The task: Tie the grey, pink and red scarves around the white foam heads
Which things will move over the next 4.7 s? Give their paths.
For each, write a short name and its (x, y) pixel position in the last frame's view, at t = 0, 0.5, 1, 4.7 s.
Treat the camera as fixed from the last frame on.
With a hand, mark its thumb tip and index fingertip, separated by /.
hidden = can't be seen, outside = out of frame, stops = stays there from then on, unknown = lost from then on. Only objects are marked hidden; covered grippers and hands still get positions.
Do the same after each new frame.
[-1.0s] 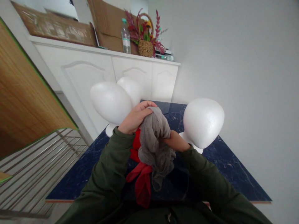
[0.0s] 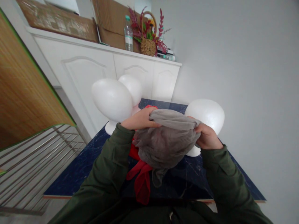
grey scarf: (167, 140) (165, 142) (154, 135) (195, 159)
right hand: (195, 131)/(183, 123) (181, 122)/(181, 120) (185, 148)/(175, 146) (201, 159)/(189, 160)

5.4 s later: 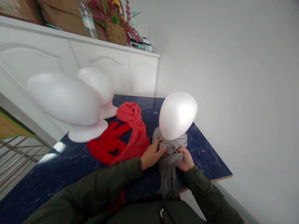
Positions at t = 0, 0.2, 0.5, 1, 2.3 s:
grey scarf: (170, 156) (170, 156) (171, 150) (171, 150) (171, 117)
white foam head: (177, 116) (177, 116) (177, 116) (173, 115) (181, 96)
left hand: (167, 150)/(165, 144) (168, 153)/(169, 149) (152, 133)/(157, 134) (158, 143)/(159, 137) (155, 142)/(158, 137)
right hand: (177, 150)/(174, 151) (177, 154)/(174, 153) (187, 151)/(181, 145) (182, 139)/(179, 136) (179, 113)/(183, 110)

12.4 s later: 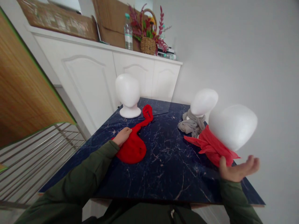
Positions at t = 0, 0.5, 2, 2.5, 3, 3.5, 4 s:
red scarf: (134, 142) (141, 143) (157, 153) (174, 171) (177, 159) (178, 157) (176, 155)
left hand: (133, 130)/(134, 133) (141, 135)/(139, 128) (168, 184)/(173, 181) (155, 138)/(156, 134) (152, 150)/(158, 149) (128, 121)/(126, 116) (135, 110)/(125, 106)
right hand: (219, 156)/(246, 155) (140, 179)/(139, 162) (158, 182)/(159, 155) unknown

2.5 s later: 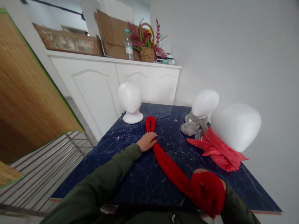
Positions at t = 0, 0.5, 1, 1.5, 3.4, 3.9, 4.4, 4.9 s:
red scarf: (177, 174) (179, 162) (180, 159) (178, 158) (144, 161) (176, 142) (179, 156) (156, 170)
white foam head: (130, 100) (130, 100) (130, 100) (131, 100) (154, 128) stops
left hand: (157, 141)/(158, 138) (155, 154)/(160, 152) (130, 126)/(129, 122) (137, 115)/(128, 112) (62, 128)/(98, 122) (118, 105)/(128, 103) (128, 158)/(131, 156) (154, 172)/(161, 165)

